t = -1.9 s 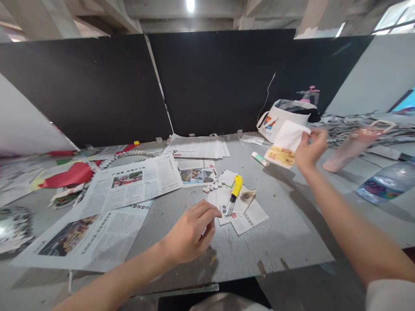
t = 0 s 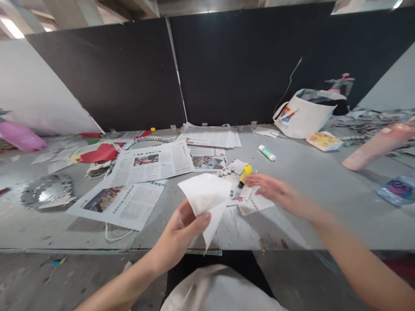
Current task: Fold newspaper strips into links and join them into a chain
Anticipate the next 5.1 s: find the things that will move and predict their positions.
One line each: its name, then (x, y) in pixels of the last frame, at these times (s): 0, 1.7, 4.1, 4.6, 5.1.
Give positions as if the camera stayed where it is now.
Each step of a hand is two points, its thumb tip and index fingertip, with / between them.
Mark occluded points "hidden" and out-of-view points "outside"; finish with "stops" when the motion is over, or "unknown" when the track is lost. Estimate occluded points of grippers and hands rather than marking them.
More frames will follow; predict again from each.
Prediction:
white tissue: (206, 198) hidden (219, 268) hidden hidden

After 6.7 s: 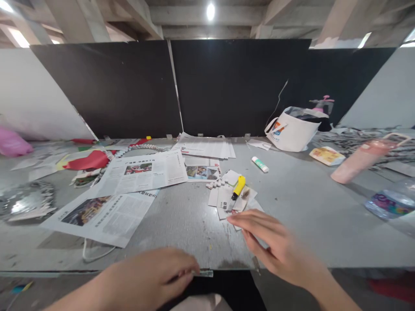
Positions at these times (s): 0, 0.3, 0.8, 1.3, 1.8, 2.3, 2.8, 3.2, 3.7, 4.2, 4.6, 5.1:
small newspaper strip: (231, 177) (231, 177) (230, 177) (227, 158) (222, 159) (222, 163) (219, 159) (215, 158) (216, 161) (215, 162) (219, 161) (221, 163)
left hand: (194, 260)/(201, 268) (211, 178)/(215, 182) (218, 170)/(223, 170) (214, 160)/(212, 157) (216, 160)/(214, 160) (211, 162)/(213, 164) (217, 160)/(215, 160) (216, 159)/(213, 159) (217, 159)/(216, 160) (217, 158)/(215, 161) (218, 159)/(217, 165) (220, 162)/(219, 168)
right hand: (245, 235)/(227, 224) (238, 175)/(227, 174) (229, 177)/(233, 172) (234, 151)/(234, 154) (229, 154)/(229, 158) (232, 161)/(229, 160) (229, 156)/(227, 153) (227, 158)/(221, 158) (226, 160)/(219, 160) (226, 161)/(219, 159) (224, 164)/(218, 159) (229, 155)/(226, 150)

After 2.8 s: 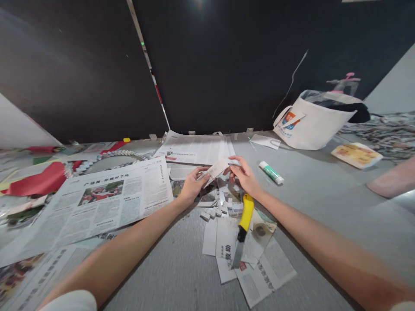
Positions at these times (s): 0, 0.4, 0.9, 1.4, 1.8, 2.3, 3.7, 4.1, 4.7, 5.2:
small newspaper strip: (217, 170) (212, 169) (212, 174) (211, 175) (217, 174) (219, 176) (221, 172) (225, 172) (220, 173) (222, 179)
left hand: (213, 174)/(211, 171) (212, 173)/(209, 169) (214, 174)/(212, 171) (214, 173)/(212, 172) (215, 174)/(215, 179) (217, 177)/(217, 183) unknown
right hand: (230, 167)/(227, 160) (228, 171)/(220, 168) (226, 173)/(217, 171) (226, 174)/(217, 169) (223, 180)/(214, 170) (230, 166)/(226, 156) (228, 168)/(231, 173) (227, 168)/(230, 174) (228, 168)/(227, 172) (231, 173)/(226, 175)

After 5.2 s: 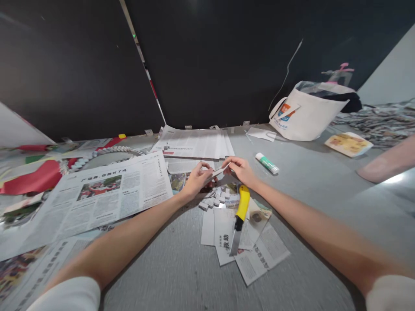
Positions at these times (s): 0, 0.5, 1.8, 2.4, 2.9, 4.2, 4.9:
right hand: (227, 165)/(223, 167) (221, 164)/(220, 172) (220, 165)/(225, 177) stops

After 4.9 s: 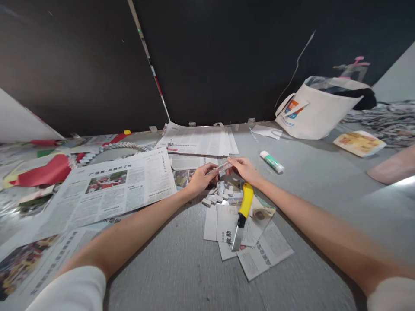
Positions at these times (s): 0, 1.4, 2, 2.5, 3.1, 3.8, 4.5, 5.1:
left hand: (221, 169)/(219, 170) (223, 171)/(221, 183) (220, 167)/(220, 178) (218, 166)/(220, 174) (217, 167)/(217, 168) (222, 169)/(221, 170) (223, 171)/(221, 176) (223, 171)/(220, 178)
right hand: (226, 158)/(227, 172) (224, 161)/(224, 166) (226, 160)/(223, 164) (227, 158)/(229, 168) (231, 161)/(228, 162) (227, 159)/(222, 162) (224, 162)/(224, 173) (224, 162)/(225, 174)

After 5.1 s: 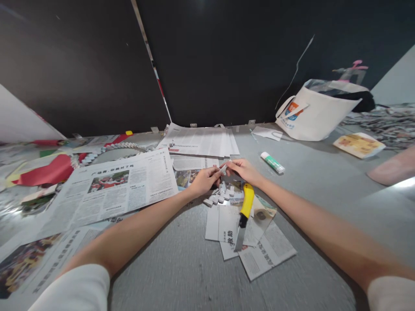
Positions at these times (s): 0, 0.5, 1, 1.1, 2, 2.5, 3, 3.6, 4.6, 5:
left hand: (224, 171)/(222, 179) (223, 170)/(220, 179) (223, 170)/(221, 180) (223, 171)/(221, 180) (224, 171)/(222, 182) (225, 171)/(222, 180) (225, 172)/(223, 180) (223, 170)/(221, 179) (220, 166)/(216, 172) (219, 165)/(216, 171)
right hand: (226, 162)/(226, 174) (234, 152)/(229, 160) (225, 162)/(229, 174) (226, 160)/(229, 171) (227, 167)/(216, 162) (225, 168)/(217, 163) (224, 166)/(227, 175) (223, 167)/(227, 178) stops

